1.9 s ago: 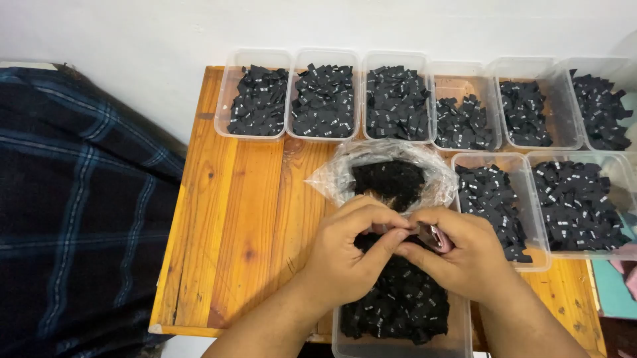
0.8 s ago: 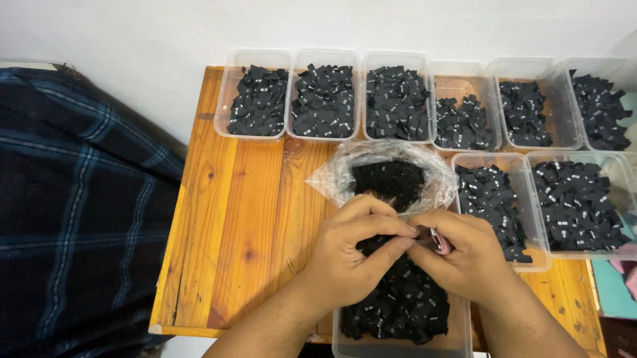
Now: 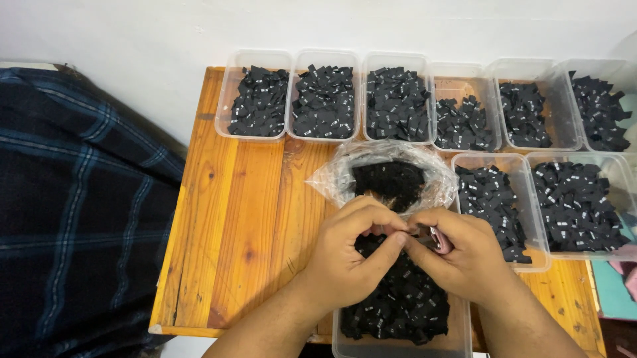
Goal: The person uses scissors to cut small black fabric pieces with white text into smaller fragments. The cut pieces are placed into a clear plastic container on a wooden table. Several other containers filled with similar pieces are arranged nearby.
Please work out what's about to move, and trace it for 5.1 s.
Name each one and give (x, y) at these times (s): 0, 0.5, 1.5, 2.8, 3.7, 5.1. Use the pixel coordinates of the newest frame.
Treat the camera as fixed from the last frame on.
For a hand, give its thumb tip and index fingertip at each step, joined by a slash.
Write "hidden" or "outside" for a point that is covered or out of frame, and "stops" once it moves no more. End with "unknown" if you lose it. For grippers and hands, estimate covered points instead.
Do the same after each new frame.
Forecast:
pink-handled thread snips: (436, 239) (434, 237) (434, 237) (449, 235) (456, 229) (414, 223)
small black fabric label: (409, 233) (408, 229) (412, 232) (409, 226) (412, 228) (392, 213)
left hand: (402, 233)/(407, 230) (401, 230)/(407, 227) (405, 233)/(410, 230) (404, 229)/(408, 220) (408, 238)/(413, 214) (390, 216)/(393, 216)
right hand: (404, 239)/(409, 231) (401, 239)/(408, 232) (404, 238)/(407, 234) (410, 236)/(412, 229) (421, 226)/(420, 228) (415, 232)/(406, 225)

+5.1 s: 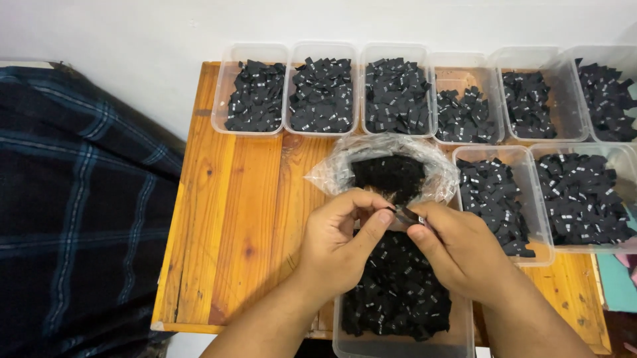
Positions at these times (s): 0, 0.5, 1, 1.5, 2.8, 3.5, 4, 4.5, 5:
left hand: (388, 213)/(392, 213) (390, 215)/(395, 216) (389, 213)/(392, 216) (390, 215)/(395, 216) (394, 221)/(396, 220) stops
right hand: (415, 228)/(406, 220) (413, 228)/(413, 238) (416, 224)/(407, 231) (413, 227)/(408, 233) (413, 230)/(422, 245) (412, 229)/(428, 246) (419, 224)/(426, 244) (412, 230)/(419, 243) (417, 226)/(420, 242)

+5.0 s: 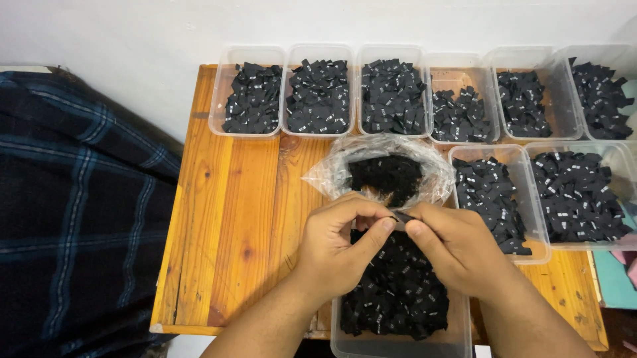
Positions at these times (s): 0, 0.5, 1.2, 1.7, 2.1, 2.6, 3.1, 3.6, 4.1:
pink-handled thread snips: (409, 219) (409, 221) (408, 221) (421, 212) (419, 211) (446, 218) (451, 213) (454, 210) (447, 210)
small black fabric label: (394, 218) (392, 218) (392, 218) (384, 200) (383, 199) (400, 202) (411, 211) (411, 211) hidden
left hand: (390, 219)/(393, 223) (389, 222)/(390, 223) (391, 221)/(391, 225) (381, 211)/(386, 194) (377, 209)/(384, 190) (394, 219)/(394, 199) (409, 231)/(410, 204) (407, 229)/(409, 202) (319, 126)/(323, 125)
right hand: (412, 225)/(416, 241) (409, 229)/(418, 242) (408, 227)/(422, 245) (421, 220)/(415, 194) (418, 220)/(411, 198) (414, 221)/(413, 198) (421, 214)/(418, 212) (422, 208)/(418, 213) (420, 208)/(415, 188)

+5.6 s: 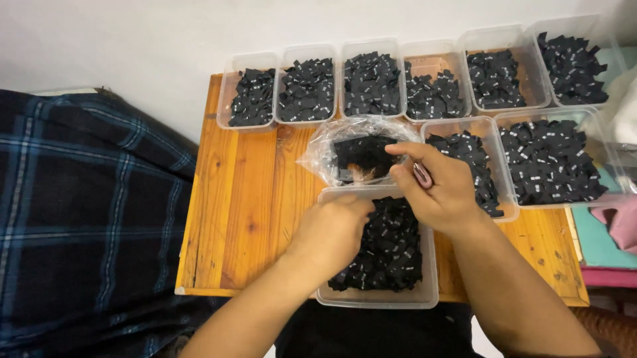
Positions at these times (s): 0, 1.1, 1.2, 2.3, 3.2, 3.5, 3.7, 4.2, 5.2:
pink-handled thread snips: (421, 173) (416, 181) (414, 181) (421, 178) (420, 176) (409, 183) (406, 185) (391, 184) (387, 185)
small black fabric label: hidden (372, 181) (375, 184) (375, 183) (376, 179) (366, 189) (367, 184) (347, 168) (346, 169)
left hand: (360, 217)/(370, 212) (370, 189)/(369, 183) (373, 191)/(369, 183) (367, 188)/(364, 174) (357, 180)/(360, 183) (364, 183)/(368, 172) (360, 183)/(364, 175) (346, 174)/(347, 165) (348, 176)/(351, 164)
right hand: (398, 167)/(391, 149) (387, 183)/(380, 178) (384, 185)/(379, 180) (393, 179)/(391, 184) (394, 175)/(392, 184) (382, 183)/(383, 192) (380, 187)/(379, 187) (381, 191)/(374, 178) (376, 191)/(373, 183)

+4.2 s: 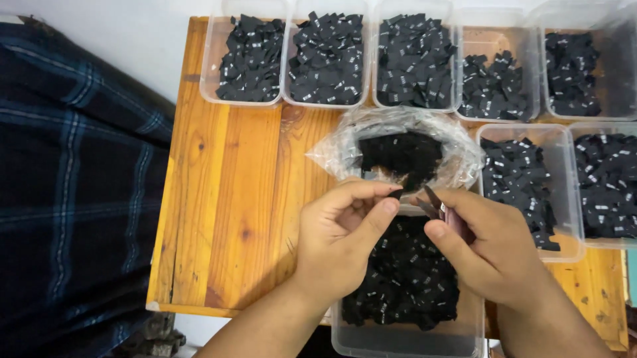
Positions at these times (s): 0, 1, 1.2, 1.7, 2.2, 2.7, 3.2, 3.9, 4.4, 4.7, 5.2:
pink-handled thread snips: (444, 213) (437, 213) (437, 212) (438, 211) (436, 215) (443, 214) (451, 211) (453, 212) (443, 212) (467, 217) (474, 224)
small black fabric label: (395, 194) (398, 200) (399, 201) (399, 199) (404, 203) (400, 203) (404, 208) (396, 207) (394, 201) (412, 220) (424, 227)
left hand: (394, 204)/(396, 190) (400, 211)/(407, 194) (400, 210)/(406, 193) (399, 210)/(404, 191) (401, 214)/(405, 200) (400, 215)/(404, 199) (401, 215)/(407, 203) (399, 217)/(396, 199) (398, 216)/(397, 199) (412, 229)/(419, 219) (426, 237)/(427, 231)
right hand: (432, 224)/(418, 198) (423, 221)/(414, 204) (424, 219)/(416, 205) (426, 221)/(416, 202) (418, 227)/(419, 198) (421, 224)/(421, 194) (433, 221)/(427, 194) (435, 220)/(417, 184) (442, 225)/(431, 199) (438, 222)/(435, 194) (436, 223)/(433, 224)

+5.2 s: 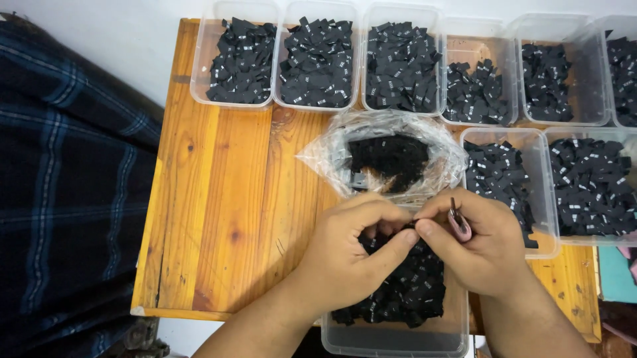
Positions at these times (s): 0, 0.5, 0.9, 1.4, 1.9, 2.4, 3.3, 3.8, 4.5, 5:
pink-handled thread snips: (459, 222) (456, 220) (455, 219) (422, 210) (411, 210) stops
small black fabric label: (412, 225) (410, 218) (409, 217) (383, 195) (383, 198) (384, 204) stops
left hand: (414, 234)/(415, 228) (404, 222)/(408, 215) (407, 223)/(408, 212) (376, 202)/(383, 197) (377, 204)/(383, 196) (380, 207)/(385, 201) (380, 207)/(388, 201) (380, 208)/(389, 202) stops
right hand: (423, 221)/(420, 222) (418, 221)/(415, 212) (421, 216)/(417, 212) (426, 220)/(404, 200) (417, 219)/(396, 207) stops

